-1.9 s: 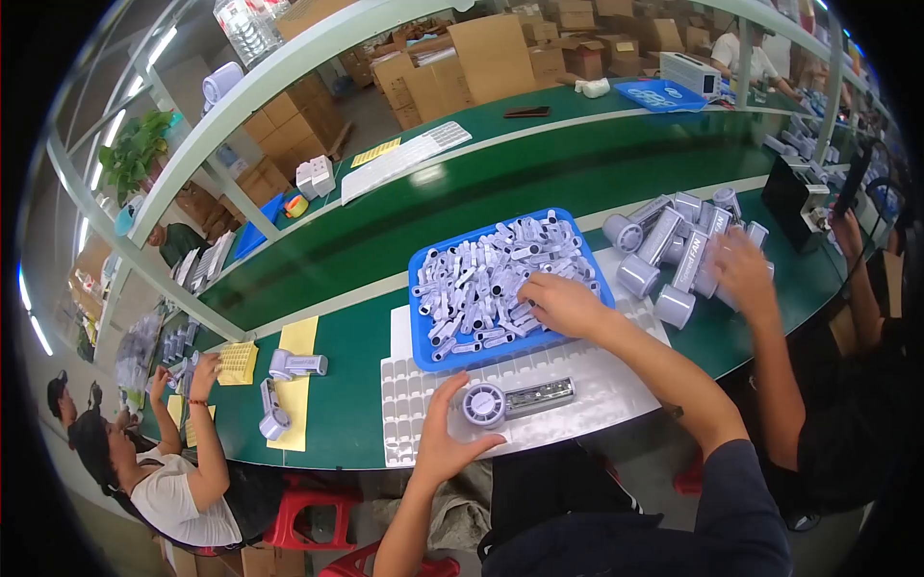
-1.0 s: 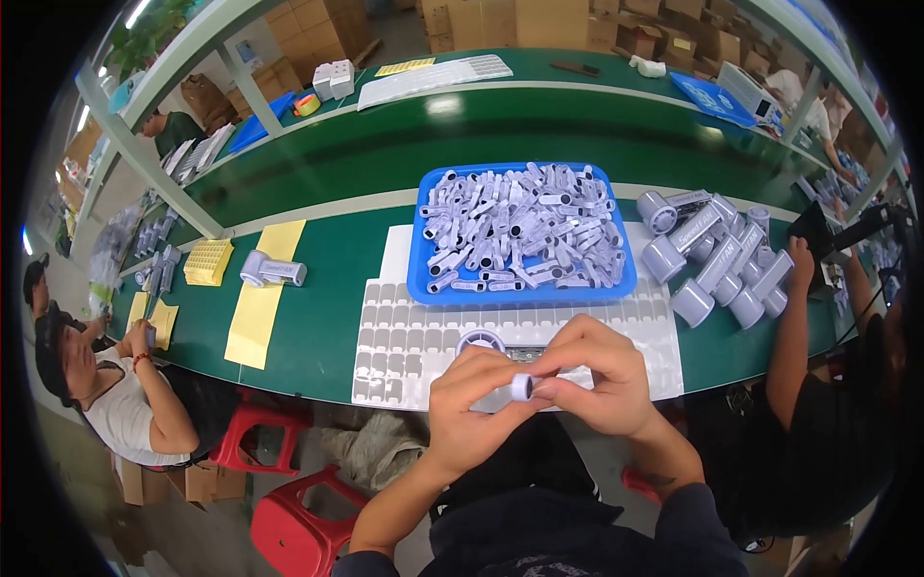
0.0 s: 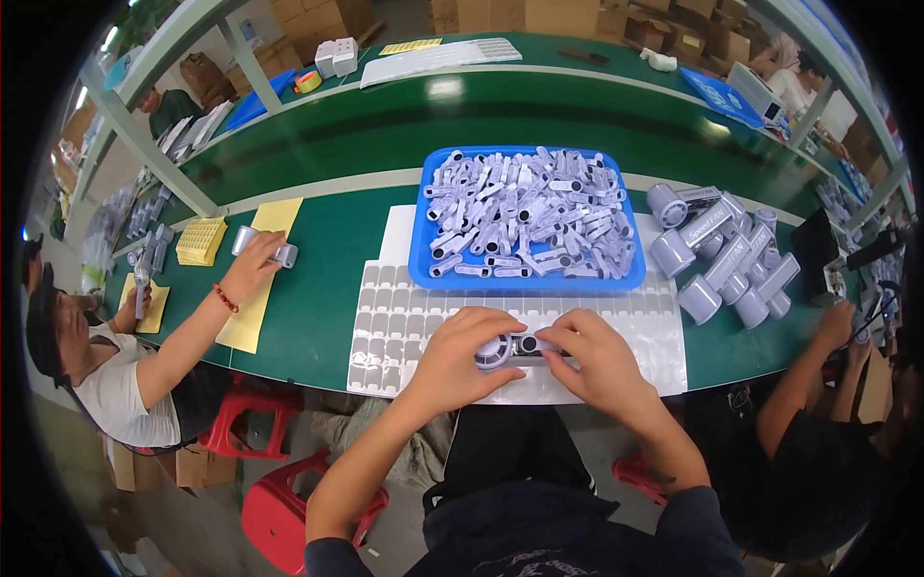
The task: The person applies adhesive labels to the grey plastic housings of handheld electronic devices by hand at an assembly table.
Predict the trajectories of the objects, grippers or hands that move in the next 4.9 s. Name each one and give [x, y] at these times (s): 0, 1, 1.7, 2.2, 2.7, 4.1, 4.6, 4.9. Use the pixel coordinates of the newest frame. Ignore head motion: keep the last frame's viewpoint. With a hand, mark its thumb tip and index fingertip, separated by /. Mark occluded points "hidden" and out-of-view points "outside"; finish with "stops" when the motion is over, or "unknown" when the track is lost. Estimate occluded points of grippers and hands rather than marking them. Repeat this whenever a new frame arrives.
lavender handheld fan body: [521, 352] [519, 348] [549, 358] [537, 369] [541, 346] [394, 385] [397, 386] [412, 379]
left hand: [515, 375]/[521, 329] [515, 358]/[520, 330] [528, 374]/[527, 349] [530, 376]/[533, 345] [525, 363]/[526, 329] [406, 369]/[378, 353] [400, 371]/[377, 353] [424, 367]/[397, 345]
right hand: [551, 353]/[543, 337] [549, 351]/[537, 334] [553, 371]/[545, 331] [552, 377]/[545, 340] [560, 357]/[554, 319] [459, 330]/[455, 317] [449, 336]/[449, 322] [458, 331]/[456, 325]

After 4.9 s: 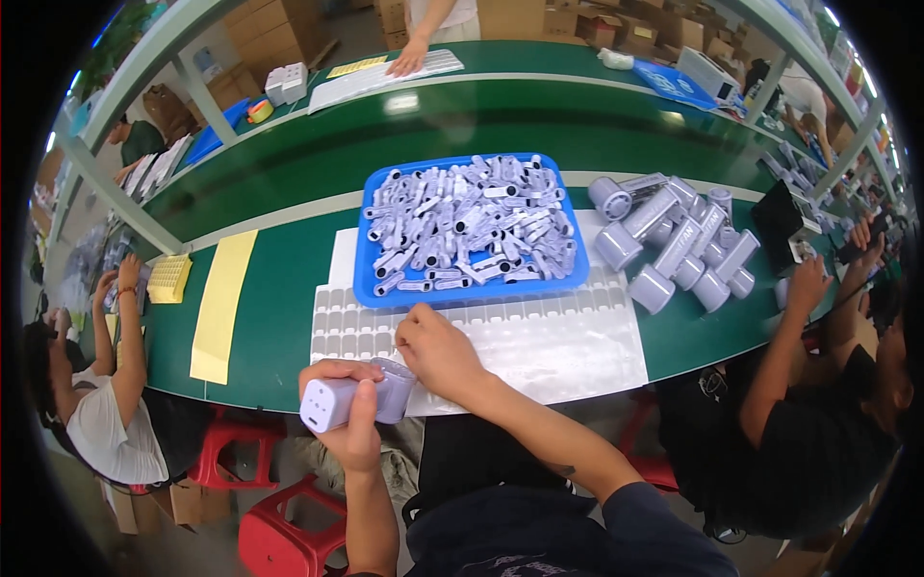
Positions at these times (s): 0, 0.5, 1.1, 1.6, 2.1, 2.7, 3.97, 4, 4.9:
lavender handheld fan body: [355, 397] [454, 368] [464, 366] [464, 366] [463, 366] [464, 365] [268, 305] [253, 302] [198, 336]
grey adhesive label: hidden [503, 359] [484, 373] [484, 375] [484, 374] [484, 372] [291, 283] [272, 280] hidden
left hand: [366, 385]/[338, 366] [490, 367]/[475, 347] [510, 376]/[489, 348] [506, 373]/[490, 346] [506, 372]/[488, 344] [506, 372]/[488, 344] [312, 292]/[297, 293] [291, 280]/[278, 287] [298, 297]/[283, 284]
right hand: [406, 346]/[404, 341] [513, 358]/[523, 296] [494, 381]/[501, 329] [494, 383]/[501, 337] [493, 382]/[501, 334] [493, 381]/[498, 337] [613, 319]/[611, 308] [633, 310]/[632, 301] [673, 279]/[661, 250]

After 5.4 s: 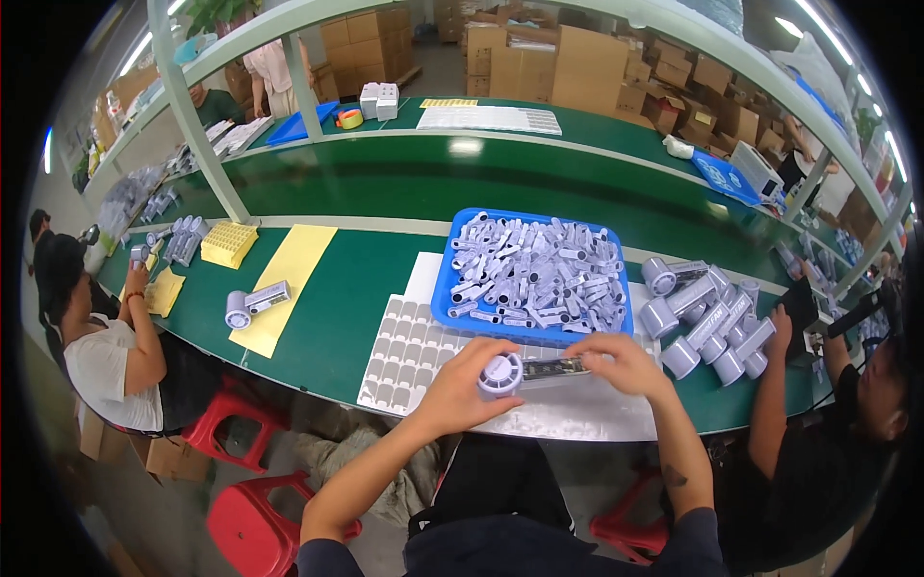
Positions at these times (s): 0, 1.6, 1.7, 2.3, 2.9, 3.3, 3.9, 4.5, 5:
lavender handheld fan body: [530, 371] [525, 368] [527, 368] [528, 358] [519, 380] [514, 374] [532, 406] [531, 394] [535, 388]
lavender handle cover with round button: hidden [555, 307] [554, 316] [607, 501] [527, 376] [522, 372] [538, 393] [536, 383] [543, 375]
left hand: [518, 404]/[518, 349] [520, 375]/[508, 333] [525, 375]/[512, 331] [571, 524]/[582, 491] [513, 393]/[515, 364] [513, 386]/[518, 361] [522, 413]/[525, 390] [520, 397]/[532, 362] [527, 396]/[534, 365]
right hand: [574, 370]/[571, 358] [558, 320]/[561, 299] [557, 331]/[559, 310] [619, 497]/[597, 476] [538, 385]/[535, 371] [536, 375]/[535, 370] [543, 416]/[537, 384] [542, 399]/[541, 370] [548, 396]/[545, 368]

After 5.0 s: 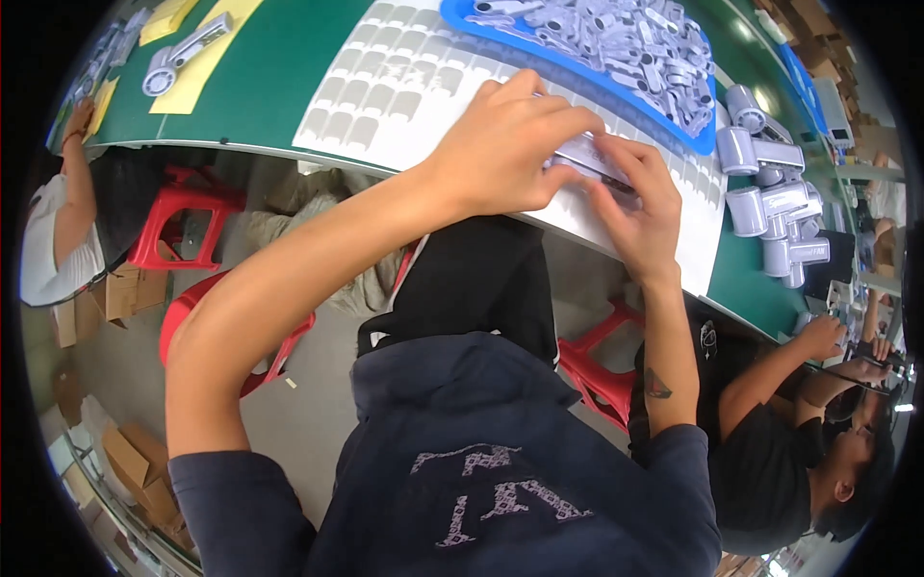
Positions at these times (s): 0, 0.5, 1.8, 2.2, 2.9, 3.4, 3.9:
lavender handheld fan body: [585, 164] [282, 48] [345, 112] [465, 46] [602, 96] [607, 92] [608, 88]
lavender handle cover with round button: [591, 153] [286, 17] hidden hidden hidden hidden hidden
grey adhesive label: hidden hidden hidden [579, 83] [607, 134] stops
left hand: [559, 175]/[584, 132] [247, 107]/[264, 52] [349, 98]/[326, 47] [508, 100]/[489, 38] [599, 166]/[594, 129] stops
right hand: [587, 185]/[596, 144] [518, 135]/[510, 119] [440, 109]/[445, 99] [586, 90]/[600, 81] [608, 154]/[663, 75] [603, 160]/[660, 79] [602, 156]/[655, 78]

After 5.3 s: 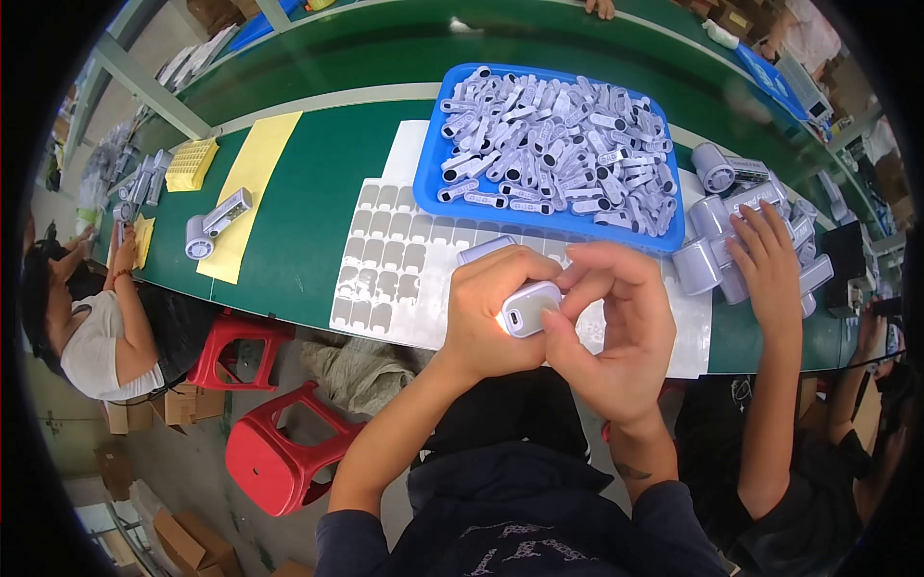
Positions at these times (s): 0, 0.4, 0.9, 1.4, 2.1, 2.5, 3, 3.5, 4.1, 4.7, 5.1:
lavender handheld fan body: [517, 296] [522, 292] [255, 217] [234, 215] stops
lavender handheld fan body: hidden hidden hidden hidden [565, 315] [574, 284] [573, 279] [567, 277] [559, 269] [553, 264] [574, 314]
lavender handle cover with round button: hidden hidden hidden hidden hidden hidden [588, 263] [579, 271] [571, 267] [568, 258] [583, 295]
left hand: [566, 312]/[556, 281] [559, 313]/[555, 284] [303, 165]/[303, 171] [312, 162]/[299, 159] [538, 337]/[552, 281] [518, 299]/[530, 252] [548, 292]/[553, 251] [554, 286]/[560, 253] [549, 283]/[557, 248] [547, 274]/[553, 240] [547, 329]/[563, 310]
right hand: [545, 315]/[566, 253] [563, 271]/[548, 238] [717, 296]/[718, 281] [743, 268]/[730, 239] [587, 293]/[586, 273] [600, 188]/[601, 172] [596, 272]/[593, 250] [589, 282]/[581, 262] [595, 278]/[583, 257] [591, 267]/[581, 252] [585, 321]/[586, 288]

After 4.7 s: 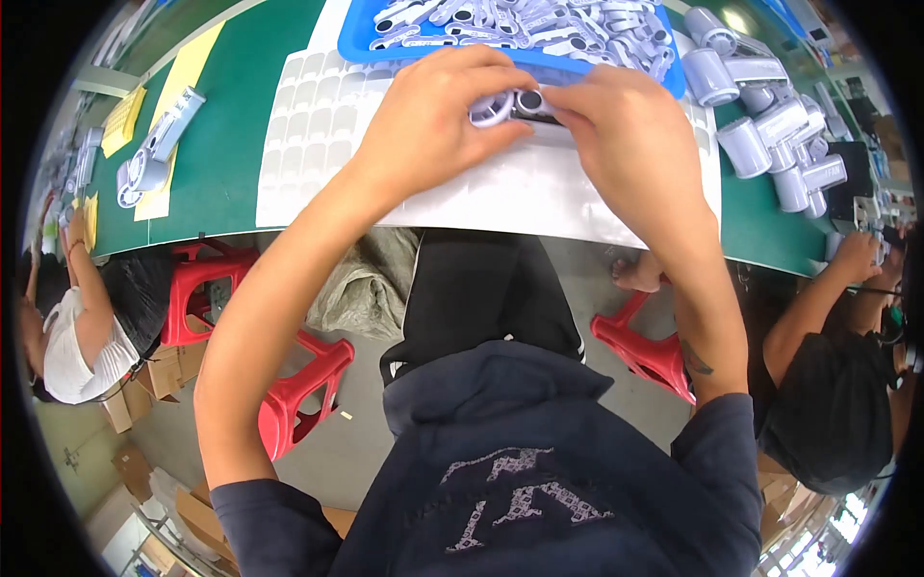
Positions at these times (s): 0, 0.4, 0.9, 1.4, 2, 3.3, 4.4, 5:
lavender handheld fan body: [523, 111] [555, 168] [543, 164] [538, 140] outside hidden hidden hidden
lavender handle cover with round button: [541, 101] [565, 144] [549, 143] [543, 124] outside hidden hidden hidden
lavender handheld fan body: hidden hidden hidden hidden hidden [729, 51] [548, 129] [568, 86]
left hand: [516, 124]/[521, 81] [522, 190]/[541, 159] [525, 176]/[535, 119] [522, 154]/[532, 96] outside [304, 42]/[277, 38] [511, 170]/[502, 88] [536, 113]/[532, 67]
right hand: [573, 111]/[558, 94] [570, 179]/[569, 136] [554, 181]/[553, 126] [557, 166]/[555, 113] [524, 30]/outside [739, 69]/[714, 44] [554, 39]/[551, 20] [564, 113]/[531, 26]

